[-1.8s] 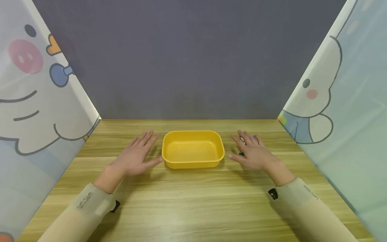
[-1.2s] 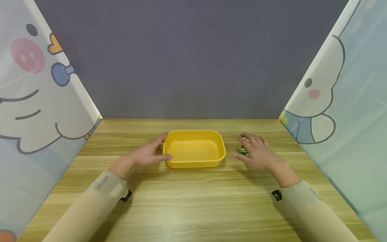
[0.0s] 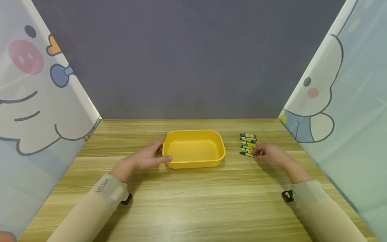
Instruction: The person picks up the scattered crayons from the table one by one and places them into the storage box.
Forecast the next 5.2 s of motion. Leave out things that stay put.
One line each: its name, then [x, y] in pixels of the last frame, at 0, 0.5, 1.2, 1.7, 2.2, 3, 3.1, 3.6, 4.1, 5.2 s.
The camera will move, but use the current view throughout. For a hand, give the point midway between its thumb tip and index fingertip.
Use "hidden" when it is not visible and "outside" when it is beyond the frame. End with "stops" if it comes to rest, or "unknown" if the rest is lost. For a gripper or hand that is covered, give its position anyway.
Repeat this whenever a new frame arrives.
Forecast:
dark blue crayon: [247, 155] [247, 154] [229, 138] [197, 137] [178, 141] [177, 148] stops
right hand: [257, 159] [255, 160] [237, 143] [202, 140] [182, 143] [181, 150] [180, 149] [181, 147] [181, 141] [257, 157]

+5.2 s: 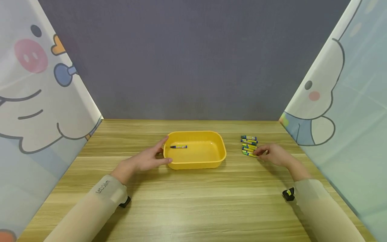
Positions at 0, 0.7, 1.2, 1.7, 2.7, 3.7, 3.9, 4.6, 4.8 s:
light green crayon: [250, 154] [250, 156] [234, 143] [202, 140] [178, 148] stops
right hand: [258, 159] [256, 160] [241, 147] [206, 142] [180, 150] [183, 140] [195, 134] [256, 147] [258, 147]

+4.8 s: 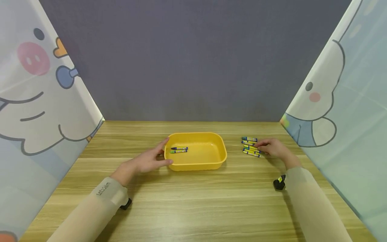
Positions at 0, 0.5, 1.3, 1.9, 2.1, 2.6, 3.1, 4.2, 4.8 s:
yellow crayon: [252, 147] [261, 148] [224, 138] [187, 144] [182, 147] [179, 154] stops
right hand: [259, 149] [269, 152] [230, 140] [191, 145] [185, 148] [182, 155] [181, 155] [232, 140] [260, 152]

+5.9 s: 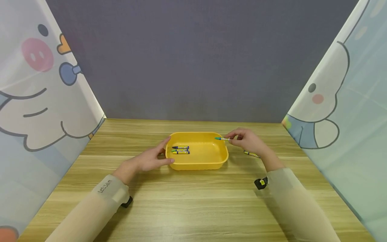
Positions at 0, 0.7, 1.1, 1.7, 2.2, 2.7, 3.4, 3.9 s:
green crayon: [223, 139] [184, 147] [180, 154] stops
right hand: [228, 141] [187, 149] [183, 155] [183, 155] [183, 154] [188, 145] [244, 146] [257, 152]

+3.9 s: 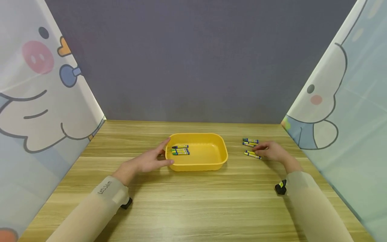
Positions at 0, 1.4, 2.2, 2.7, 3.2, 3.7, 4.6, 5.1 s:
blue crayon: [253, 153] [223, 142] [180, 150] [180, 155] stops
right hand: [256, 153] [228, 144] [182, 153] [182, 157] [182, 157] [191, 145] [255, 158] [254, 155]

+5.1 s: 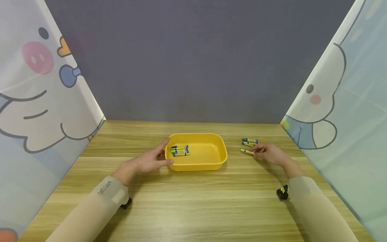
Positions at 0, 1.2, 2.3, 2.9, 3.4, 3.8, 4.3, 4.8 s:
dark-tipped crayon with yellow wrapper: [249, 152] [190, 148] [179, 156] stops
right hand: [253, 155] [190, 149] [182, 158] [183, 155] [207, 140] [244, 143] [254, 147] [254, 148]

